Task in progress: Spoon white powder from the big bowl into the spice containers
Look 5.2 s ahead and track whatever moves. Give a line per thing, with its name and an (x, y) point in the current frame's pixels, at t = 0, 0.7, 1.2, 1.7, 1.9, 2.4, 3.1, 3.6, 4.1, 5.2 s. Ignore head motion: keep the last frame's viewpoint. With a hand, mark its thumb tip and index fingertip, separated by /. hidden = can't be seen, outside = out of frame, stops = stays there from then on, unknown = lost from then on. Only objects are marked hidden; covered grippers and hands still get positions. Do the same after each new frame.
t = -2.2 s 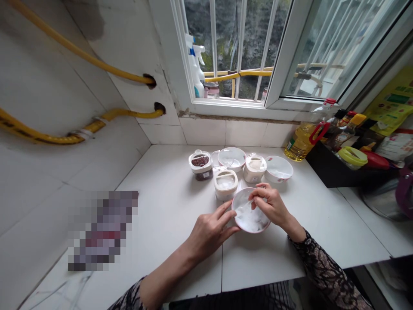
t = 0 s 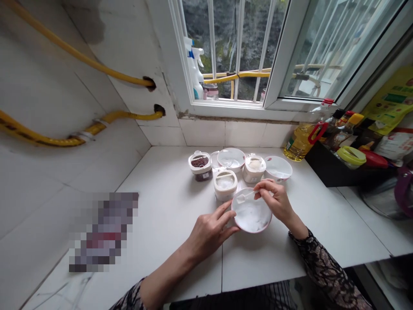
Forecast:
small white plastic spoon: (248, 195) (245, 207) (247, 208) (252, 202) (253, 199) (243, 177) (255, 194) (252, 209) (255, 203) (248, 180)
right hand: (260, 189)/(254, 193) (254, 201)/(247, 207) (254, 199)/(248, 206) (262, 191)/(258, 194) (263, 188)/(259, 191) (257, 178)/(250, 176) (267, 183)/(262, 188) (259, 201)/(255, 208) (263, 191)/(260, 196) (259, 177)/(258, 177)

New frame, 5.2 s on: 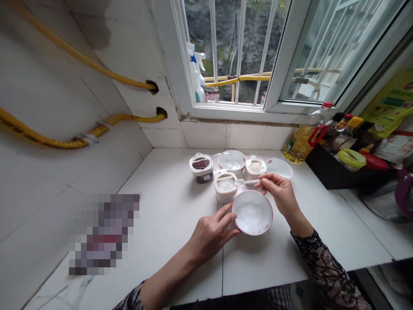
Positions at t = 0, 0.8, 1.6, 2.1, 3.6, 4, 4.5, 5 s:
small white plastic spoon: (249, 183) (253, 188) (254, 208) (253, 204) (250, 185) (255, 204) (252, 203) (251, 206)
right hand: (260, 180)/(259, 179) (266, 183)/(265, 183) (260, 202)/(257, 205) (264, 194)/(262, 195) (267, 183)/(263, 184) (263, 196)/(259, 201) stops

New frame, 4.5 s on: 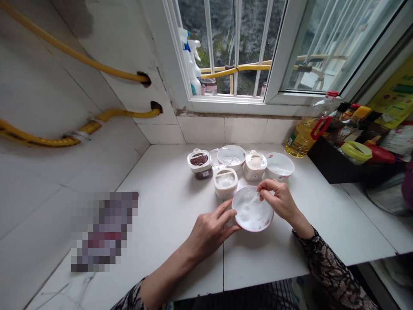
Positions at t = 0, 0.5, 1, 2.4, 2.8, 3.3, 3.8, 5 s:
small white plastic spoon: (252, 199) (251, 202) (253, 195) (258, 208) (257, 202) (252, 203) (255, 201) (240, 175)
right hand: (263, 191)/(258, 195) (263, 191)/(259, 193) (266, 184)/(263, 186) (267, 195)/(261, 201) (267, 191)/(261, 197) (262, 195)/(258, 200) (265, 188)/(262, 190) (259, 181)/(250, 181)

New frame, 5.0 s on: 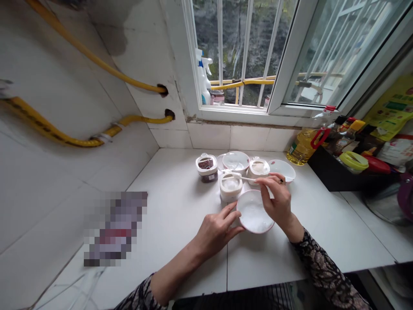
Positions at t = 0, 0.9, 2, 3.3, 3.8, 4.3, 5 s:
small white plastic spoon: (246, 178) (255, 204) (257, 198) (251, 206) (255, 204) (254, 186) (258, 195)
right hand: (263, 185)/(255, 184) (266, 195)/(262, 197) (268, 187)/(265, 189) (261, 198)/(256, 203) (266, 192)/(263, 193) (267, 180)/(264, 181) (270, 186)/(266, 189)

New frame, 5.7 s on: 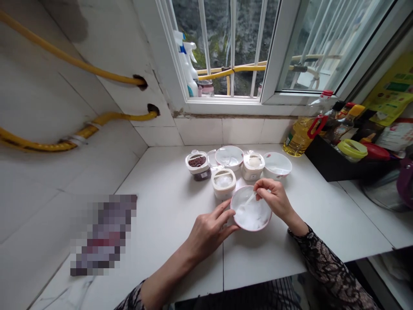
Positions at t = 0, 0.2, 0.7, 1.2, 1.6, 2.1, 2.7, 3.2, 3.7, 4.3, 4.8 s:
small white plastic spoon: (248, 201) (248, 201) (251, 196) (245, 177) (228, 181) (227, 176) (225, 182) (229, 184) (235, 178) stops
right hand: (259, 190)/(254, 193) (260, 189)/(256, 191) (263, 185)/(260, 187) (258, 171)/(256, 171) (241, 182)/(229, 186) (243, 175)/(230, 181) (240, 180)/(233, 188) (248, 190)/(229, 191) (250, 177)/(246, 178) stops

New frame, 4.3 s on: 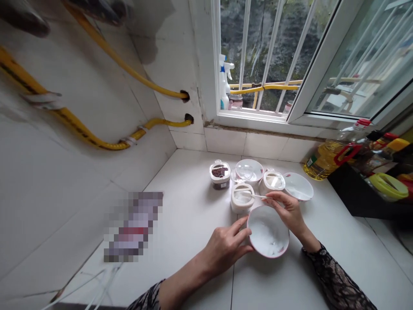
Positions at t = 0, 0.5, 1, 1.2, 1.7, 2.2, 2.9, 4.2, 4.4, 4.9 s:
small white plastic spoon: (256, 196) (256, 196) (274, 216) (270, 223) (267, 220) (265, 221) (260, 197) (278, 215) (278, 230) (279, 225)
right hand: (267, 199)/(267, 197) (270, 198)/(268, 198) (284, 208)/(278, 214) (279, 213)/(273, 220) (274, 216)/(270, 224) (275, 212)/(271, 215) (275, 203)/(267, 204) (287, 214)/(278, 218) (286, 223)/(278, 229) (284, 221)/(279, 229)

